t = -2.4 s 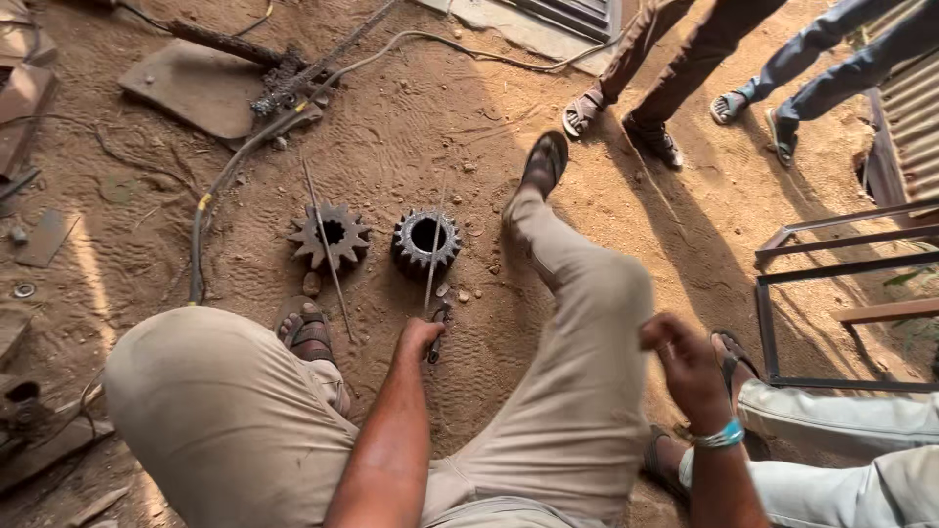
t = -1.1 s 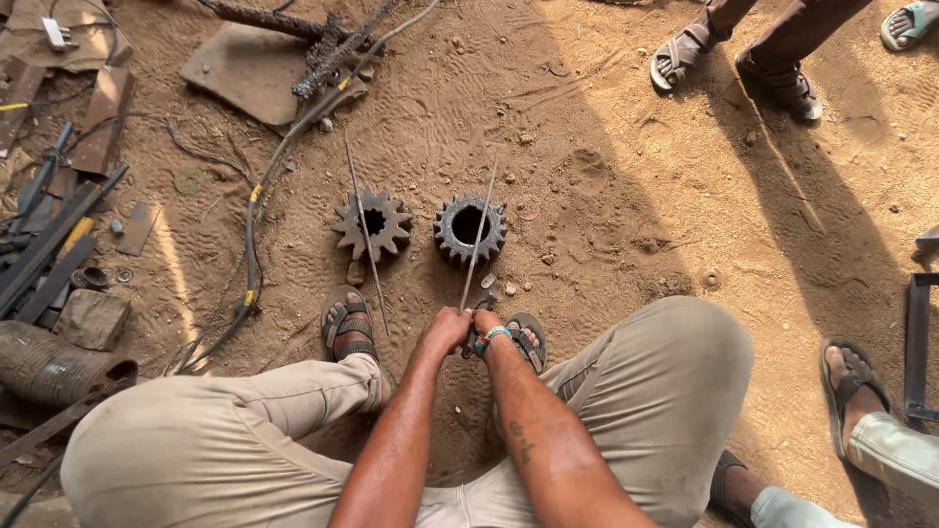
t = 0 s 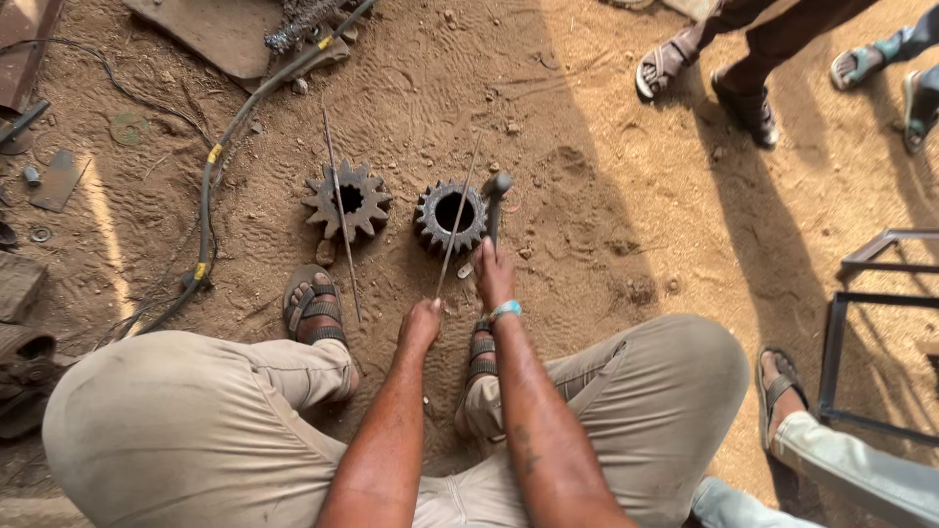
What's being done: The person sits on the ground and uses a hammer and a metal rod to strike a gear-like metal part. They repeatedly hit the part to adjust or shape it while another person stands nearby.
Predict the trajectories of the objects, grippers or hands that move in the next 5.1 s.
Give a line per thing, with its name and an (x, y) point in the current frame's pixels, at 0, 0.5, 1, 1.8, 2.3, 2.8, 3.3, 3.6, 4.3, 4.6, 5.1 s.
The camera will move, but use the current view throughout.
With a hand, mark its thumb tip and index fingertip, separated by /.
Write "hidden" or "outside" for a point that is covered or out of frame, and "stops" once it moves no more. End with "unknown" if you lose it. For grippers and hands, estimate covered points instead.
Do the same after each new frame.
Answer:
hammer: (494, 214) (483, 199) (478, 221) (490, 210) (493, 192) (497, 217) (481, 245) (481, 244) (486, 200) (467, 219) (483, 245)
thin metal rod: (458, 217) (446, 221) (443, 229) (444, 235) (443, 236) (443, 234) (444, 230) (443, 227) (443, 221) (434, 229) (438, 206)
left hand: (444, 290)/(439, 300) (431, 290)/(431, 307) (427, 294)/(426, 313) (424, 297)/(420, 314) (425, 296)/(416, 315) (427, 296)/(422, 319) (426, 301)/(424, 315) (426, 300)/(422, 308) (426, 300)/(423, 302) (424, 296)/(421, 304) (438, 273)/(445, 294)
right hand: (482, 233)/(475, 262) (480, 230)/(469, 251) (478, 243)/(466, 268) (485, 229)/(474, 256) (489, 224)/(477, 245) (493, 236)/(477, 255) (481, 253)/(464, 278) (481, 254)/(464, 279) (479, 226)/(468, 244) (463, 239)/(465, 254) (481, 247)/(463, 272)

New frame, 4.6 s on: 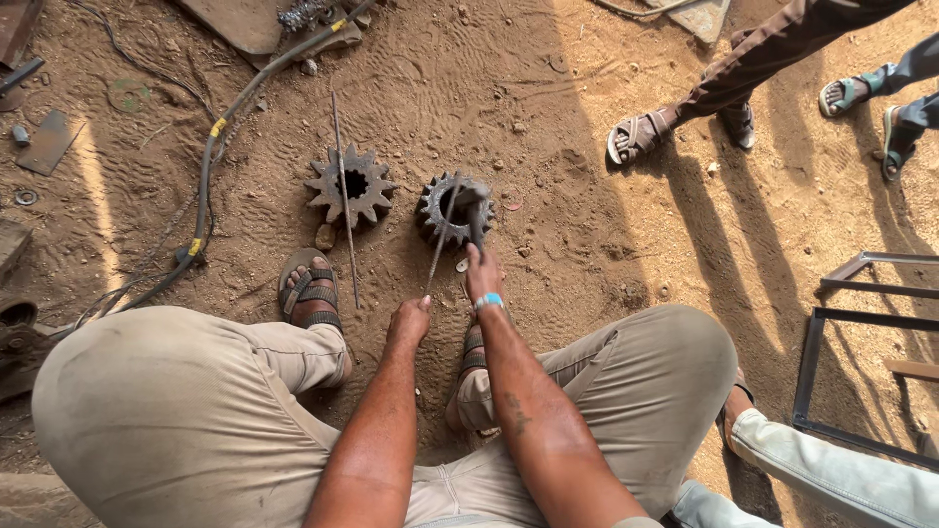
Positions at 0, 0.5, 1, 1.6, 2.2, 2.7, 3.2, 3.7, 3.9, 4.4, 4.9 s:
hammer: (475, 220) (490, 246) (493, 246) (495, 246) (495, 246) (496, 247) (494, 249) (492, 249) (491, 249) (489, 250) (478, 226)
thin metal rod: (445, 227) (451, 204) (468, 216) (468, 220) (467, 219) (468, 221) (466, 226) (461, 232) (461, 233) (446, 215) (444, 227)
left hand: (430, 293)/(425, 300) (446, 270)/(451, 291) (476, 226)/(484, 242) (476, 232)/(490, 243) (473, 232)/(490, 241) (474, 236)/(492, 244) (467, 246)/(487, 258) (461, 258)/(483, 271) (460, 263)/(479, 278) (433, 292)/(441, 310) (422, 306)/(405, 319)
right hand: (471, 239)/(471, 254) (488, 248)/(468, 271) (495, 248)/(471, 268) (494, 247)/(472, 263) (492, 244)/(470, 261) (494, 245)/(471, 263) (494, 245)/(470, 263) (492, 243)/(470, 262) (490, 246)/(468, 270) (488, 249)/(469, 273) (476, 236)/(463, 259)

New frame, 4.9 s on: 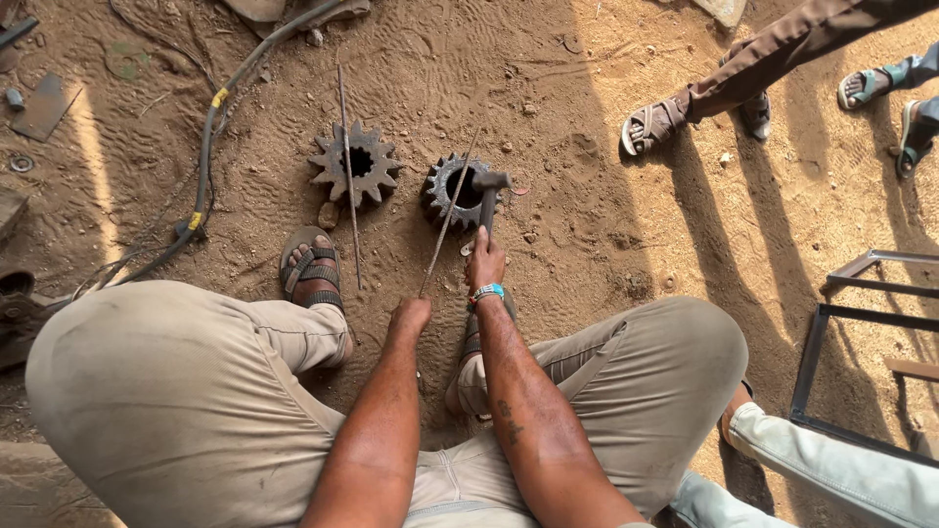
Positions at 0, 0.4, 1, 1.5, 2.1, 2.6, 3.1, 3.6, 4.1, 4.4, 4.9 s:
hammer: (487, 210) (488, 180) (514, 157) (511, 147) (516, 171) (506, 203) (485, 207) (505, 178) (478, 176) (513, 153) (513, 148)
thin metal rod: (452, 210) (447, 216) (449, 216) (445, 216) (413, 216) (432, 219) (450, 220) stops
left hand: (428, 290)/(410, 303) (426, 297)/(419, 311) (427, 304)/(412, 310) (420, 300)/(409, 315) (407, 289)/(404, 310) (415, 284)/(411, 292) (429, 308)/(415, 304) (425, 288)/(417, 297) stops
right hand: (485, 220)/(470, 243) (481, 201)/(483, 204) (499, 189)/(500, 195) (502, 184)/(508, 186) (498, 196)/(499, 207) (491, 214)/(486, 231) (474, 215)/(469, 237) (493, 195)/(484, 214) (474, 203)/(474, 218) (496, 182)/(496, 187) (500, 177)/(500, 186)

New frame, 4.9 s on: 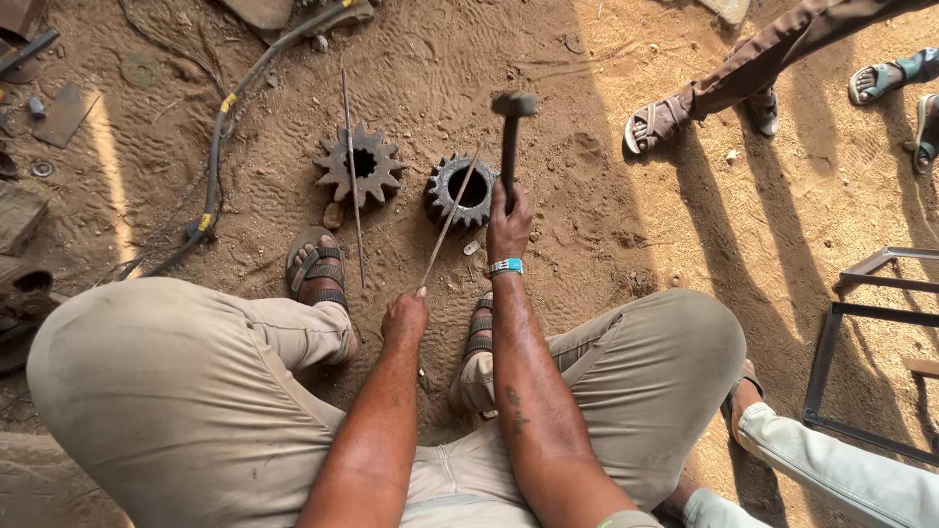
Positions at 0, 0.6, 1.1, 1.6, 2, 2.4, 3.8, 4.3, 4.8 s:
hammer: (509, 150) (516, 156) (501, 191) (498, 183) (529, 152) (501, 195) (502, 203) (509, 196) (513, 151)
thin metal rod: (450, 217) (456, 223) (455, 224) (455, 229) (454, 235) (454, 232) (455, 227) (475, 173) (521, 160)
left hand: (421, 290)/(411, 306) (425, 297)/(412, 314) (423, 305)/(416, 320) (416, 320)/(406, 329) (414, 322)/(408, 333) (414, 318)/(410, 331) (427, 295)/(424, 333) (442, 255)/(441, 271) (454, 237)/(442, 229)
right hand: (496, 179)/(497, 187) (503, 182)/(501, 191) (490, 208)/(489, 218) (488, 202)/(489, 206) (515, 182)/(509, 189) (494, 206)/(492, 219) (493, 215)/(485, 228) (502, 197)/(490, 216) (504, 166)/(501, 186)

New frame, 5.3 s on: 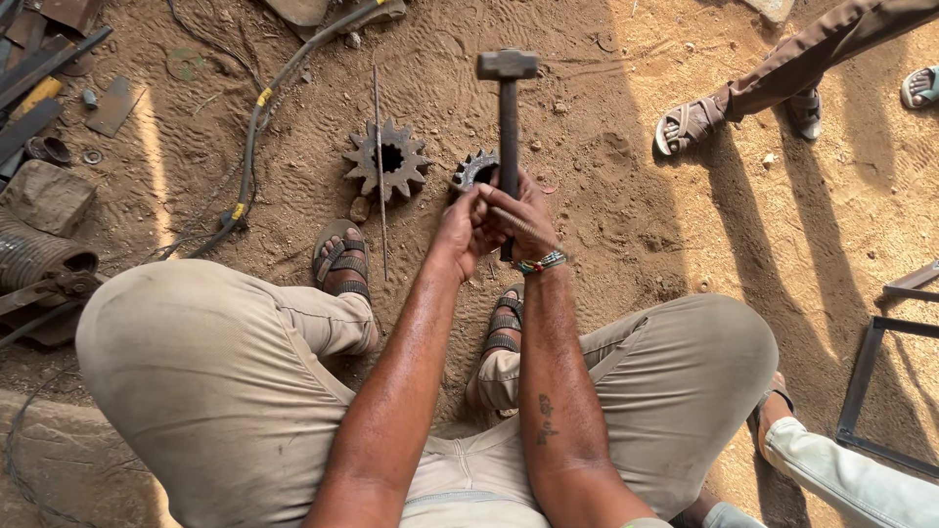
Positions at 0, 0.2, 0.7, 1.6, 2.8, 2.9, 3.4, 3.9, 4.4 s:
hammer: (508, 135) (500, 133) (547, 151) (538, 198) (530, 174) (550, 146) (529, 190) (564, 161) (561, 160)
thin metal rod: (484, 208) (489, 237) (465, 182) (485, 202) (489, 218) stops
left hand: (467, 189)/(483, 211) (470, 197)/(485, 204) (471, 192)/(481, 183) (465, 253)/(473, 256) (463, 262)/(462, 265) (463, 264)/(464, 268) (462, 265)/(460, 266) (462, 264)/(465, 268) (462, 262)/(467, 270)
right hand: (485, 184)/(494, 181) (488, 183)/(493, 179) (537, 169)/(530, 183) (532, 200)/(519, 218) (528, 201)/(527, 211) (537, 192)/(535, 200) (527, 218)/(522, 227) (542, 201)/(546, 201) (541, 201)/(542, 206)

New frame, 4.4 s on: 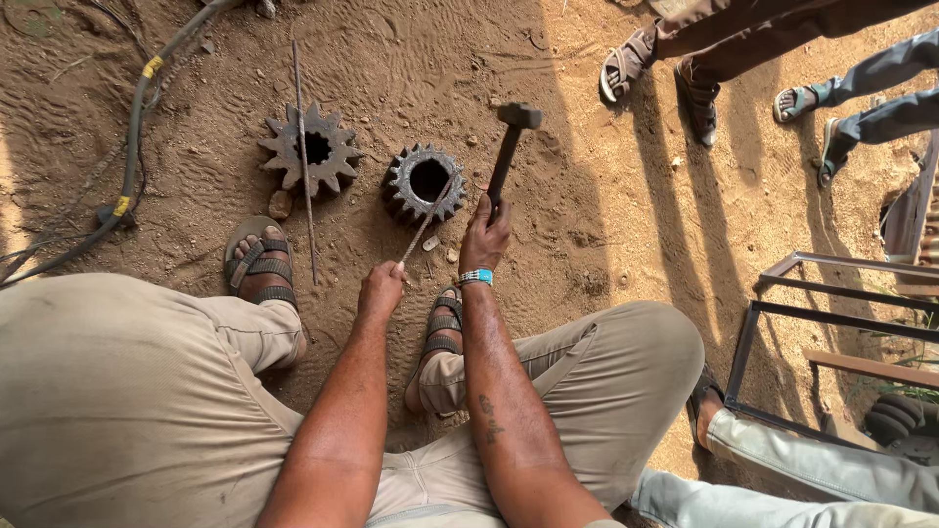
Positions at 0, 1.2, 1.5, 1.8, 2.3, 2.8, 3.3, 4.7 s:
hammer: (503, 158) (503, 157) (473, 197) (487, 188) (474, 210) (510, 163) (502, 168) (519, 157)
right hand: (483, 201)/(483, 205) (484, 200)/(484, 199) (461, 225)/(464, 222) (475, 217)/(478, 219) (466, 232)/(464, 240) (487, 201)/(486, 201) (485, 202)/(480, 205) (498, 199)/(495, 199)

